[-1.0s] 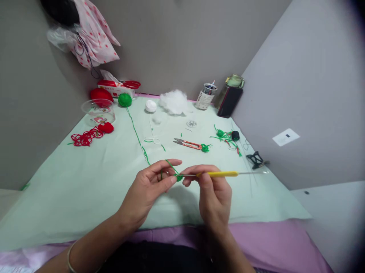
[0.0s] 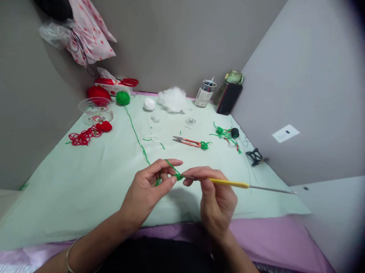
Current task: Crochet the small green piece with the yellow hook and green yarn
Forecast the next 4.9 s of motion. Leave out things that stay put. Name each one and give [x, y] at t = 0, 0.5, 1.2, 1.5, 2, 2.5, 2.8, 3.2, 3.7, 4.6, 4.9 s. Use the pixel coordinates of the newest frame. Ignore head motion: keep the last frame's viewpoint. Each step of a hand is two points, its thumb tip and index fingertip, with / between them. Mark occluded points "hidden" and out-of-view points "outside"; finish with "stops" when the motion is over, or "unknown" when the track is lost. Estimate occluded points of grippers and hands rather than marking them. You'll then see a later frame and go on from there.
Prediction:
yellow-handled crochet hook: [226, 183] [216, 210] [212, 199] [237, 178] [227, 183] [225, 182] [226, 183] [226, 184] [227, 184] [226, 181] [222, 182]
small green crochet piece with working yarn: [179, 177] [176, 174] [178, 174] [172, 169] [176, 173] [177, 174] [178, 175] [178, 175] [178, 176] [180, 175] [183, 178]
left hand: [179, 176]/[183, 165] [178, 175]/[179, 164] [181, 169]/[179, 156] [173, 164]/[173, 155] [178, 168]/[180, 165] [179, 170]/[180, 169] [179, 170]/[180, 169] [180, 170]/[180, 170] [181, 170]/[181, 170] [181, 171]/[183, 170] [185, 173]/[186, 172]
right hand: [202, 176]/[190, 175] [193, 192]/[184, 186] [191, 183]/[184, 176] [221, 172]/[212, 174] [203, 175]/[196, 174] [202, 173]/[194, 173] [203, 174]/[195, 173] [203, 176]/[195, 173] [204, 175]/[196, 174] [205, 174]/[197, 173] [201, 175]/[193, 173]

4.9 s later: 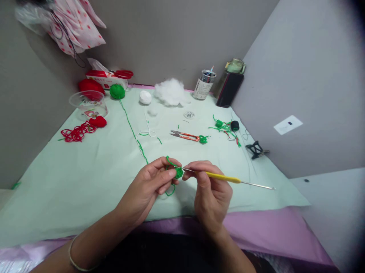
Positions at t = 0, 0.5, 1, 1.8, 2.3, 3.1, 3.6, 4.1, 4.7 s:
yellow-handled crochet hook: [220, 177] [216, 167] [229, 178] [228, 178] [209, 189] [212, 161] [213, 164] [220, 189] [221, 182]
left hand: [181, 168]/[182, 167] [181, 168]/[182, 155] [178, 171]/[179, 156] [178, 165]/[179, 151] [179, 165]/[183, 156] [174, 171]/[184, 156] [182, 169]/[181, 155] [177, 170]/[177, 158] [176, 172]/[172, 148]
right hand: [198, 169]/[189, 168] [201, 164]/[192, 165] [203, 174]/[193, 171] [205, 171]/[194, 169] [188, 174]/[180, 169] [202, 160]/[194, 165] [200, 162]/[190, 164] [196, 181]/[186, 174] [196, 176]/[186, 172]

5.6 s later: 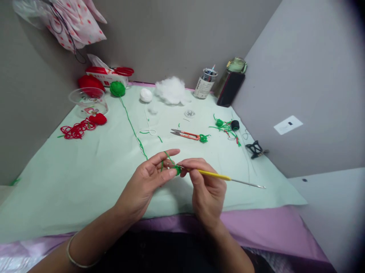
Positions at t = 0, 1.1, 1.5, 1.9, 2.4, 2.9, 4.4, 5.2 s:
yellow-handled crochet hook: [212, 174] [223, 175] [222, 165] [204, 171] [230, 163] [222, 173] [219, 175] [206, 189]
small green crochet piece with working yarn: [177, 170] [176, 165] [173, 164] [179, 170] [171, 171] [177, 170] [174, 168] [178, 167]
left hand: [182, 167]/[181, 151] [181, 161]/[182, 150] [178, 160]/[179, 149] [182, 163]/[180, 148] [177, 162]/[177, 149] [183, 167]/[178, 160] [179, 163]/[179, 147] [183, 164]/[180, 147]
right hand: [189, 168]/[181, 166] [196, 166]/[188, 162] [200, 161]/[192, 160] [186, 165]/[178, 162] [215, 159]/[205, 161] [202, 167]/[194, 167] [200, 167]/[192, 165] [185, 173]/[177, 167]

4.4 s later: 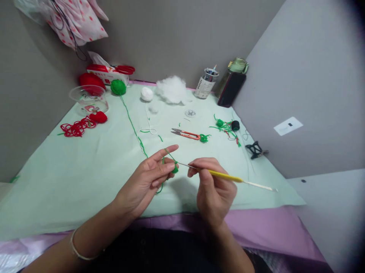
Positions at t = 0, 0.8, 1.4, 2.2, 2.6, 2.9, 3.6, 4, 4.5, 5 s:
yellow-handled crochet hook: [221, 175] [207, 189] [219, 166] [218, 194] [230, 179] [222, 165] [215, 193] [229, 182] [195, 203] [219, 170]
small green crochet piece with working yarn: [175, 168] [180, 167] [183, 170] [176, 168] [182, 172] [182, 173] [178, 173] [177, 168] [179, 168] [184, 171]
left hand: [180, 162]/[181, 146] [185, 164]/[181, 147] [187, 170]/[186, 151] [180, 168]/[181, 154] [187, 172]/[186, 153] [185, 170]/[186, 154] [179, 173]/[184, 158] [182, 164]/[182, 151] [186, 165]/[185, 152] [186, 168]/[188, 156]
right hand: [201, 166]/[194, 164] [186, 172]/[179, 167] [199, 162]/[191, 161] [195, 180]/[184, 176] [206, 170]/[196, 168] [210, 163]/[199, 167] [196, 180]/[185, 176] [206, 174]/[197, 170] [185, 177]/[178, 169] [198, 166]/[191, 164]

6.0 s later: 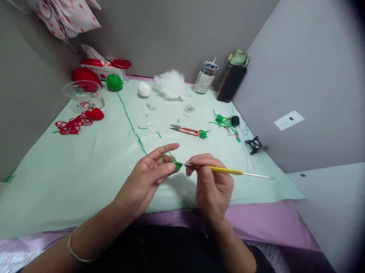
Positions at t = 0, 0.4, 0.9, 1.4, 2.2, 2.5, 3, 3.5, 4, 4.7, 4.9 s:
yellow-handled crochet hook: [222, 170] [209, 187] [214, 159] [215, 192] [215, 181] [214, 165] [221, 172] [214, 170] [224, 169] [220, 187] [226, 173]
left hand: [181, 163]/[180, 146] [182, 162]/[185, 153] [182, 165]/[183, 152] [181, 166]/[179, 145] [182, 162]/[185, 154] [182, 164]/[183, 150] [180, 165]/[180, 152] [182, 163]/[183, 150] [179, 162]/[181, 151] [177, 165]/[177, 152] [179, 166]/[178, 152]
right hand: [202, 164]/[190, 165] [189, 172]/[183, 164] [202, 159]/[192, 161] [188, 178]/[179, 172] [193, 171]/[186, 163] [194, 160]/[188, 159] [199, 167]/[188, 164] [197, 165]/[188, 164] [203, 164]/[194, 164] [197, 178]/[185, 172] [203, 170]/[191, 166]

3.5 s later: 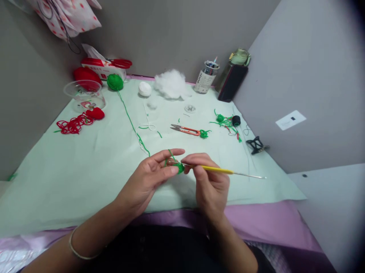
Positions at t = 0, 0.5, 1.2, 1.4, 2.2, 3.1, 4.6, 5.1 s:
yellow-handled crochet hook: [214, 169] [225, 168] [221, 187] [227, 173] [223, 182] [222, 179] [201, 197] [214, 159]
small green crochet piece with working yarn: [180, 168] [176, 165] [172, 166] [175, 166] [175, 165] [176, 166] [178, 171] [178, 167]
right hand: [198, 164]/[188, 163] [204, 163]/[195, 164] [197, 177]/[186, 171] [203, 169]/[192, 166] [194, 175]/[185, 169] [196, 169]/[187, 164] [183, 174]/[178, 165] [199, 158]/[188, 159]

